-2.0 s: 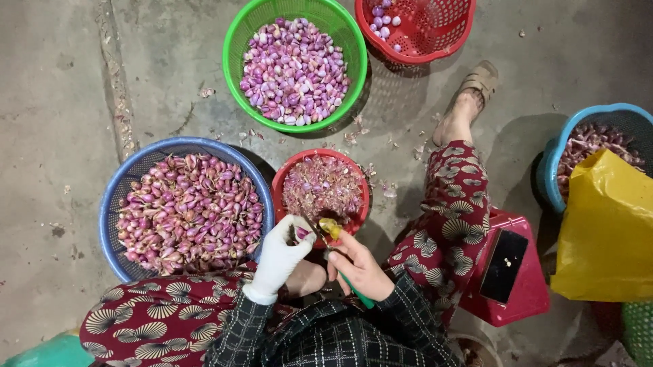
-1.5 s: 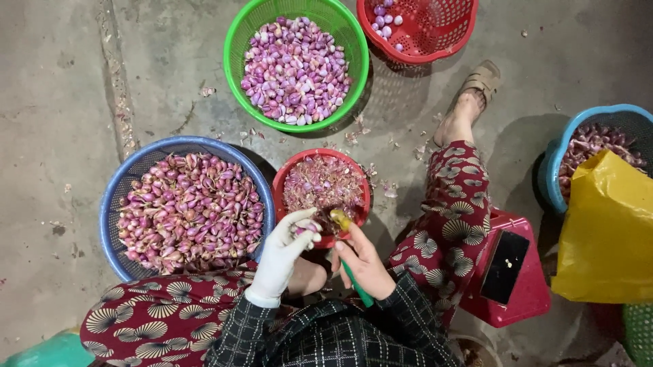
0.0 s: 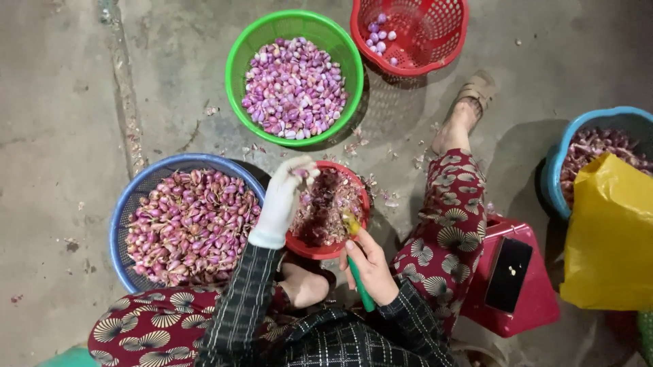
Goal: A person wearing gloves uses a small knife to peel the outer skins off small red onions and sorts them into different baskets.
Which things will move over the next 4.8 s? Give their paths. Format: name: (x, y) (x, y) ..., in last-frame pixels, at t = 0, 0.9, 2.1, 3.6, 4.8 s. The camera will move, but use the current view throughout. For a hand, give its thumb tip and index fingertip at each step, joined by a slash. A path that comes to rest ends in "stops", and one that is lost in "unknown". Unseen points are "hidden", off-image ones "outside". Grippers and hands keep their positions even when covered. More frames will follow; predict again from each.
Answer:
small knife with green handle: (352, 263) (336, 256) (336, 265) stops
small red onion: (302, 173) (310, 234) (309, 237) (313, 240) (314, 241)
left hand: (298, 176)/(307, 158) (314, 235)/(310, 225) (314, 240)/(312, 231) (308, 245)/(310, 231) (312, 250)/(309, 235)
right hand: (350, 245)/(345, 218) (333, 255)/(329, 225) (333, 256)/(329, 228) (334, 261)/(320, 234) (335, 259)/(321, 235)

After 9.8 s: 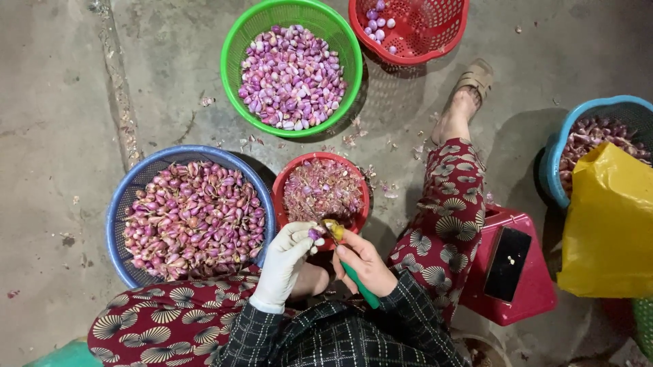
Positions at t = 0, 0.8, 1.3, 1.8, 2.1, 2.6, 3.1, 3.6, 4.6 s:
right hand: (339, 249)/(326, 228) (333, 255)/(320, 237) (333, 258)/(323, 224) (335, 254)/(320, 237) (335, 251)/(322, 232) (340, 244)/(330, 222) (337, 246)/(331, 222) (327, 260)/(325, 232) (330, 261)/(319, 230)

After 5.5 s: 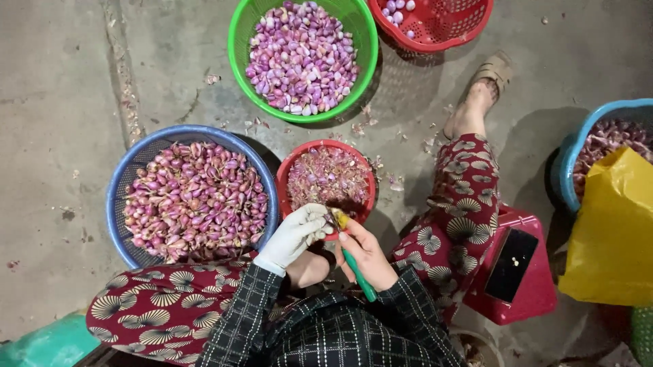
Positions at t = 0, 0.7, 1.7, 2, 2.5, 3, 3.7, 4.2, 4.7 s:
small knife with green handle: (346, 252) (352, 237) (336, 249) (326, 248) (336, 253) (329, 247) stops
small red onion: hidden hidden (244, 176) (293, 210) (313, 220) (310, 232) (311, 234) (308, 231) (305, 230)
left hand: (322, 221)/(325, 209) (237, 170)/(239, 170) (239, 176)/(244, 165) (291, 216)/(295, 201) (293, 210)/(296, 204) (308, 223)/(303, 213) (308, 232)/(306, 219) stops
right hand: (343, 235)/(335, 213) (359, 221)/(334, 236) (333, 237)/(324, 214) (323, 243)/(322, 211) (334, 237)/(327, 212) (326, 249)/(324, 216) (327, 249)/(321, 218) (329, 248)/(319, 224) (329, 249)/(322, 216)

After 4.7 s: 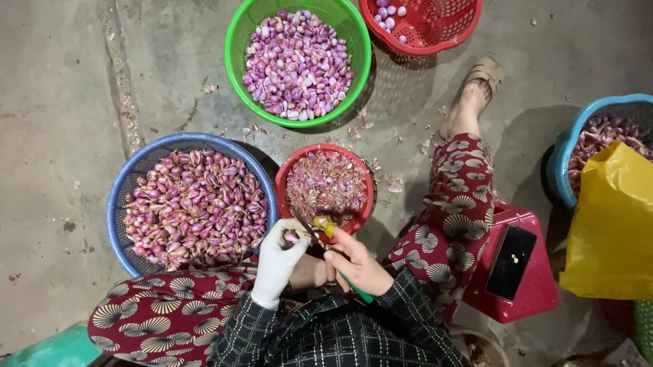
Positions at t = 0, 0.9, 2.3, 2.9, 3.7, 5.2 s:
small knife with green handle: (330, 255) (341, 254) (345, 242) (336, 252) (339, 258) (335, 255)
small red onion: (304, 234) (306, 232) (326, 237) (313, 230) (314, 226) hidden
left hand: (310, 239)/(306, 226) (312, 239)/(302, 211) (334, 246)/(331, 233) (314, 228)/(308, 215) (307, 229)/(310, 212) (295, 216)/(296, 195)
right hand: (328, 253)/(321, 221) (339, 240)/(332, 214) (344, 231)/(340, 208) (333, 248)/(325, 220) (336, 251)/(331, 215) (333, 248)/(328, 214)

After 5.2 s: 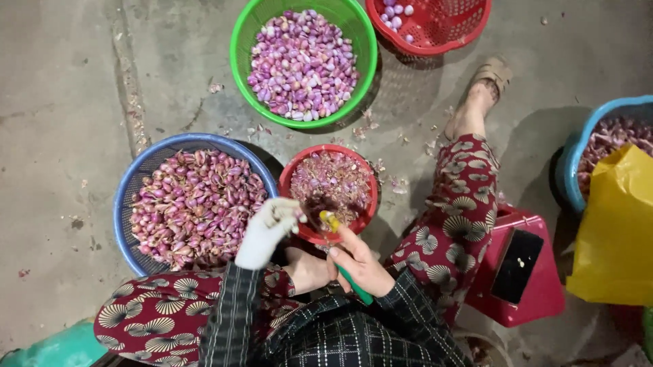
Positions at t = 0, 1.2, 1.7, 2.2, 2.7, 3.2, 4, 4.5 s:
small red onion: (299, 217) (309, 244) (310, 233) (311, 237) (313, 232) (312, 230) (311, 237) (314, 238)
left hand: (295, 218)/(297, 198) (307, 243)/(307, 231) (311, 239)/(307, 220) (308, 242)/(308, 226) (312, 238)/(311, 223) (310, 237)/(308, 223) (308, 244)/(307, 228) (310, 245)/(309, 232)
right hand: (333, 252)/(329, 217) (330, 258)/(324, 233) (339, 244)/(331, 220) (333, 253)/(322, 223) (342, 244)/(337, 215) (336, 254)/(322, 225) (333, 257)/(320, 228) (340, 253)/(323, 232)

